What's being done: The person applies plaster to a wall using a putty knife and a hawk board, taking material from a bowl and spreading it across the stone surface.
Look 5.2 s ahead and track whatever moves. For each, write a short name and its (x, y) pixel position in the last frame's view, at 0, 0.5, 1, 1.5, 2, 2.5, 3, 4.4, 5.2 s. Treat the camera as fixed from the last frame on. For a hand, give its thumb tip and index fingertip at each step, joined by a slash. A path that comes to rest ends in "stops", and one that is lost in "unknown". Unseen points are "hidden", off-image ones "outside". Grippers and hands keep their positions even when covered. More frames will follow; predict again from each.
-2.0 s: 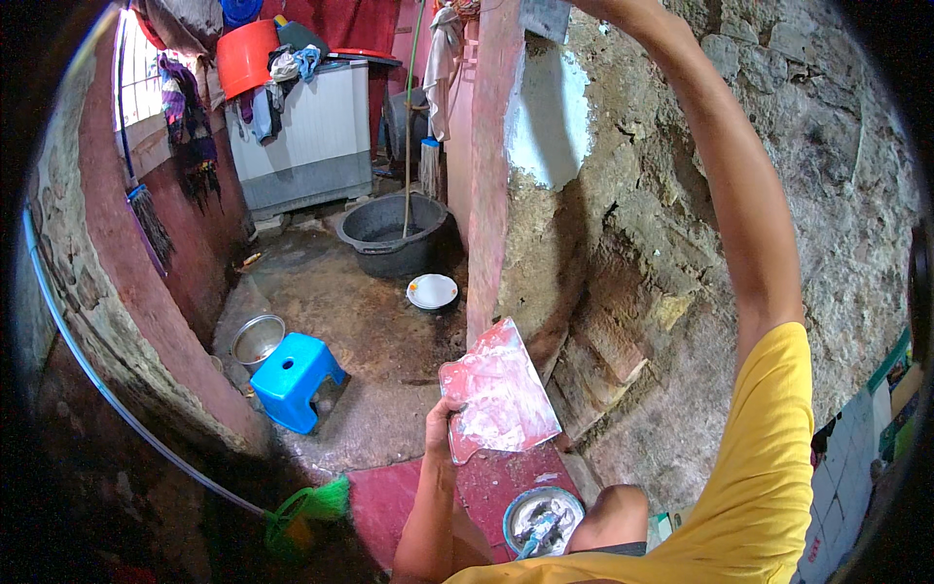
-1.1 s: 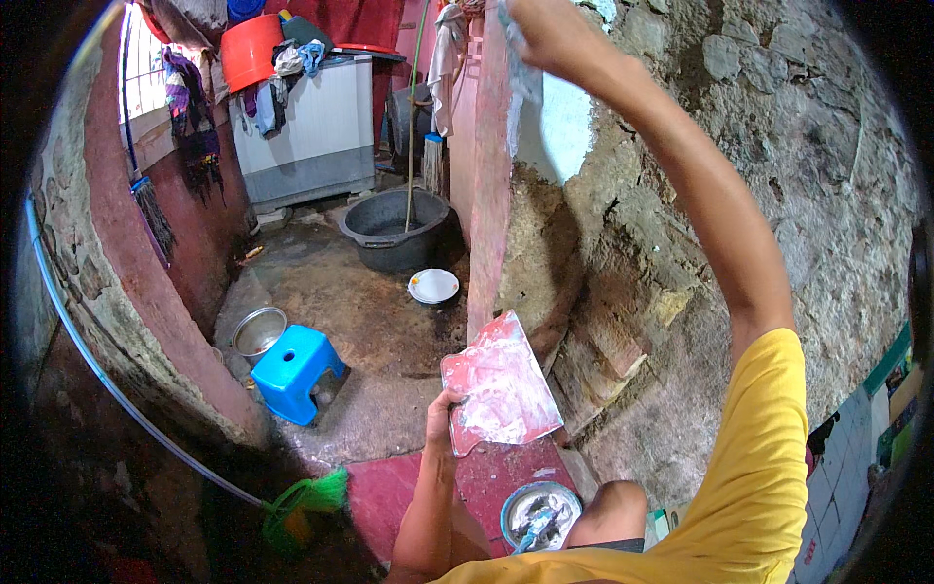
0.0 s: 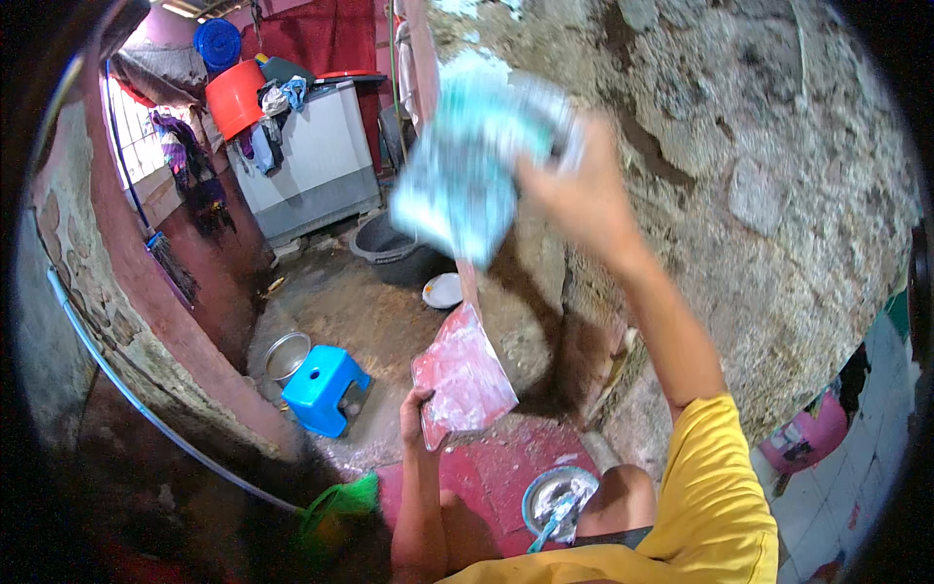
red plaster-smeared hawk board: (464, 380) (439, 400) (473, 466) (490, 499) (463, 479) (513, 493) (526, 496) (525, 473) (520, 474)
flat rectangular scraper: (474, 168) (544, 362) (579, 459) (506, 437) (443, 456) (495, 472) (509, 477) (509, 460) (502, 461)
teal-handled putty knife: (553, 523) (553, 523) (553, 523) (553, 523) (553, 523) (593, 505) (605, 498) (590, 494) (584, 485)
left hand: (428, 391)/(444, 373) (401, 409)/(412, 393) (444, 452)/(452, 458) (473, 444)/(480, 459) (444, 455)/(451, 461) (496, 472)/(505, 478) (511, 476)/(522, 480) (509, 461)/(522, 463) (504, 462)/(516, 465)
right hand: (506, 147)/(494, 98) (557, 349)/(547, 334) (597, 461)/(596, 448) (513, 425)/(501, 413) (548, 534)/(541, 522) (606, 522)/(601, 505) (626, 511)/(622, 500) (595, 501)/(596, 492) (586, 493)/(587, 481)

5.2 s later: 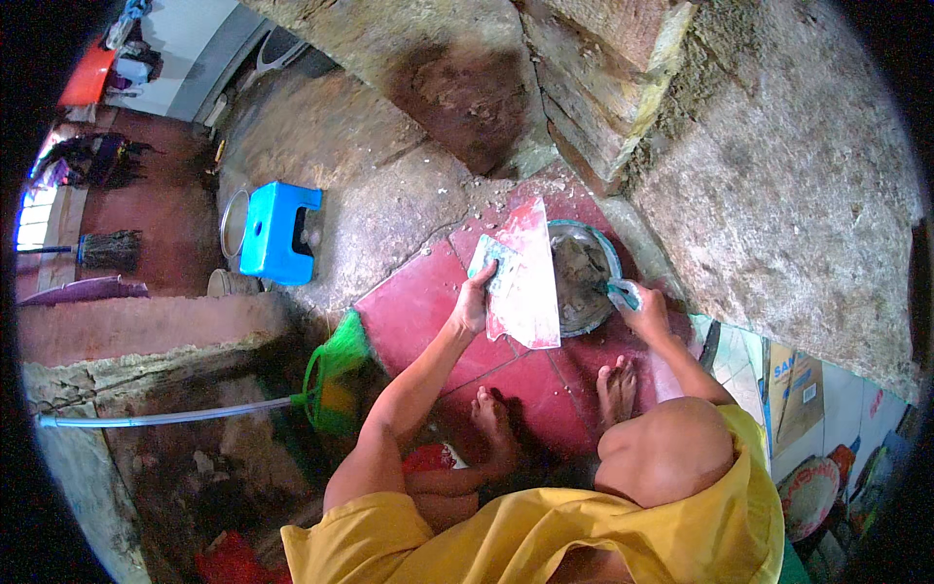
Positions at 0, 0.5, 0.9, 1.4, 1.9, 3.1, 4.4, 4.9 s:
red plaster-smeared hawk board: (521, 277) (477, 279) (539, 275) (514, 275) (499, 266) (473, 254) (473, 265) (499, 272)
flat rectangular scraper: (492, 263) (440, 257) (488, 235) (460, 234) (441, 221) (409, 213) (414, 223) (451, 256)
teal-handled putty knife: (613, 289) (619, 290) (606, 255) (587, 264) (585, 253) (578, 241) (588, 264) (591, 292)
left hand: (495, 264)/(513, 264) (444, 257)/(459, 263) (496, 235)/(515, 237) (467, 234)/(489, 232) (444, 224)/(471, 217) (416, 214)/(440, 211) (419, 226)/(442, 222) (456, 254)/(474, 253)
right hand: (617, 300)/(617, 282) (649, 322)/(651, 303) (646, 298)/(646, 265) (622, 303)/(626, 277) (623, 295)/(622, 275) (611, 293)/(616, 268) (622, 293)/(612, 278) (620, 298)/(610, 283)

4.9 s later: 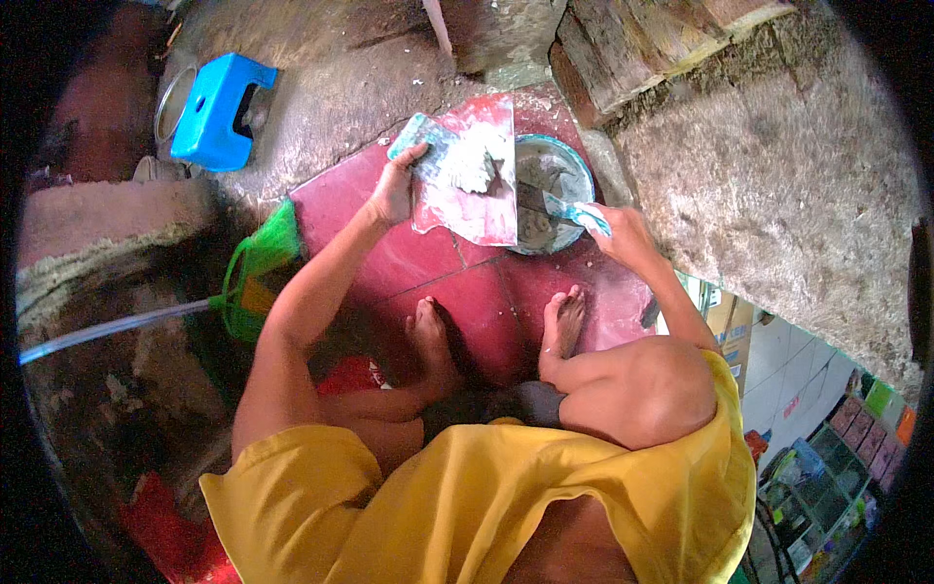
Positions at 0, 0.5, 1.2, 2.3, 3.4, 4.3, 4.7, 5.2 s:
red plaster-smeared hawk board: (470, 172) (473, 178) (468, 169) (472, 175) (501, 114) (508, 126) (483, 126) (478, 116)
flat rectangular scraper: (420, 146) (428, 155) (422, 144) (430, 131) (428, 68) (439, 87) (417, 85) (412, 80)
teal-handled putty knife: (566, 212) (555, 211) (552, 209) (592, 192) (602, 195) (586, 176) (592, 207) (587, 209)
left hand: (427, 144)/(446, 147) (433, 156)/(454, 159) (428, 145)/(449, 149) (432, 131)/(454, 140) (431, 67)/(466, 67) (440, 87)/(473, 87) (422, 84)/(451, 80) (413, 81)/(447, 78)
right hand: (591, 225)/(584, 209) (575, 225)/(568, 205) (558, 215)/(556, 207) (620, 235)/(620, 205) (618, 249)/(626, 228) (599, 226)/(604, 203) (617, 254)/(623, 234) (592, 242)/(600, 222)

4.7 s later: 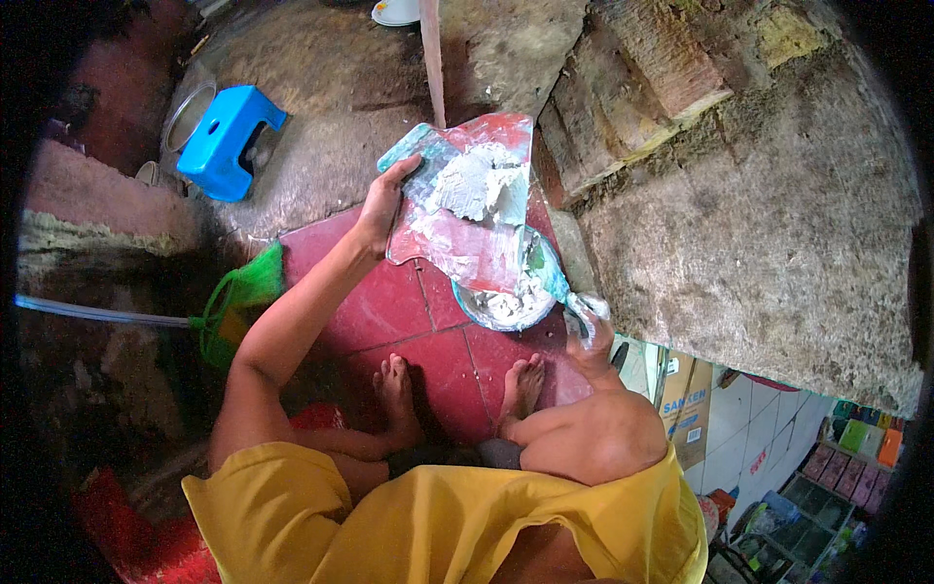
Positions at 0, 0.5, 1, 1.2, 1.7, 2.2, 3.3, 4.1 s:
red plaster-smeared hawk board: (467, 201) (464, 192) (452, 216) (464, 227) (440, 208) (439, 246) (419, 225) (343, 191)
flat rectangular scraper: (417, 158) (414, 152) (413, 173) (425, 171) (398, 154) (426, 184) (384, 186) (294, 176)
teal-handled putty knife: (555, 280) (549, 282) (543, 247) (522, 246) (571, 273) (541, 275) (507, 259) (493, 146)
left hand: (421, 157)/(446, 157) (415, 153)/(443, 154) (414, 173)/(439, 179) (422, 178)/(446, 183) (400, 152)/(420, 160) (427, 186)/(438, 196) (388, 188)/(403, 193) (292, 179)/(305, 172)
right hand: (575, 323)/(581, 304) (553, 311)/(560, 294) (567, 280)/(561, 258) (548, 281)/(543, 258) (591, 309)/(593, 287) (598, 303)/(585, 279) (556, 292)/(544, 269) (469, 164)/(490, 154)

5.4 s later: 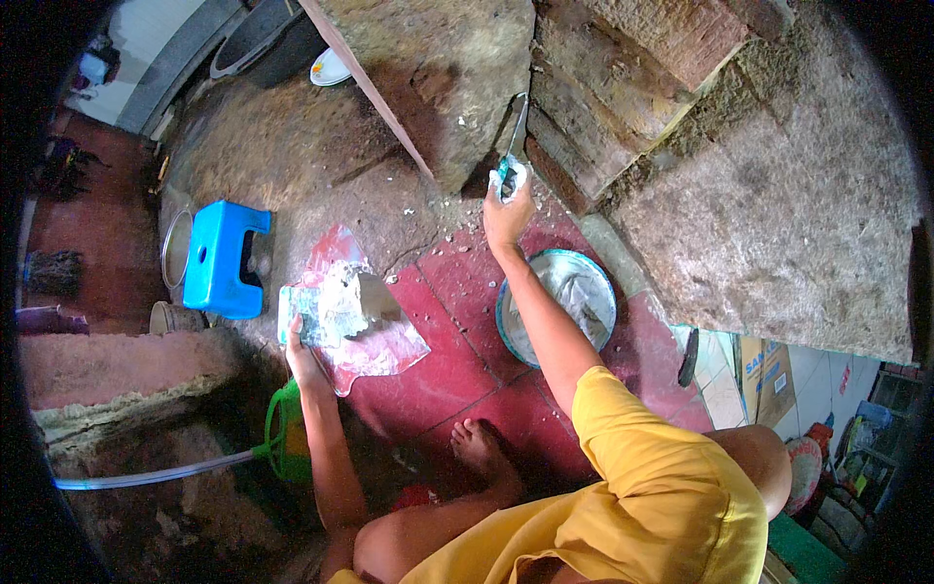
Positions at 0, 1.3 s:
teal-handled putty knife: (511, 149) (497, 165)
right hand: (498, 177)/(512, 163) (478, 187)/(492, 175)

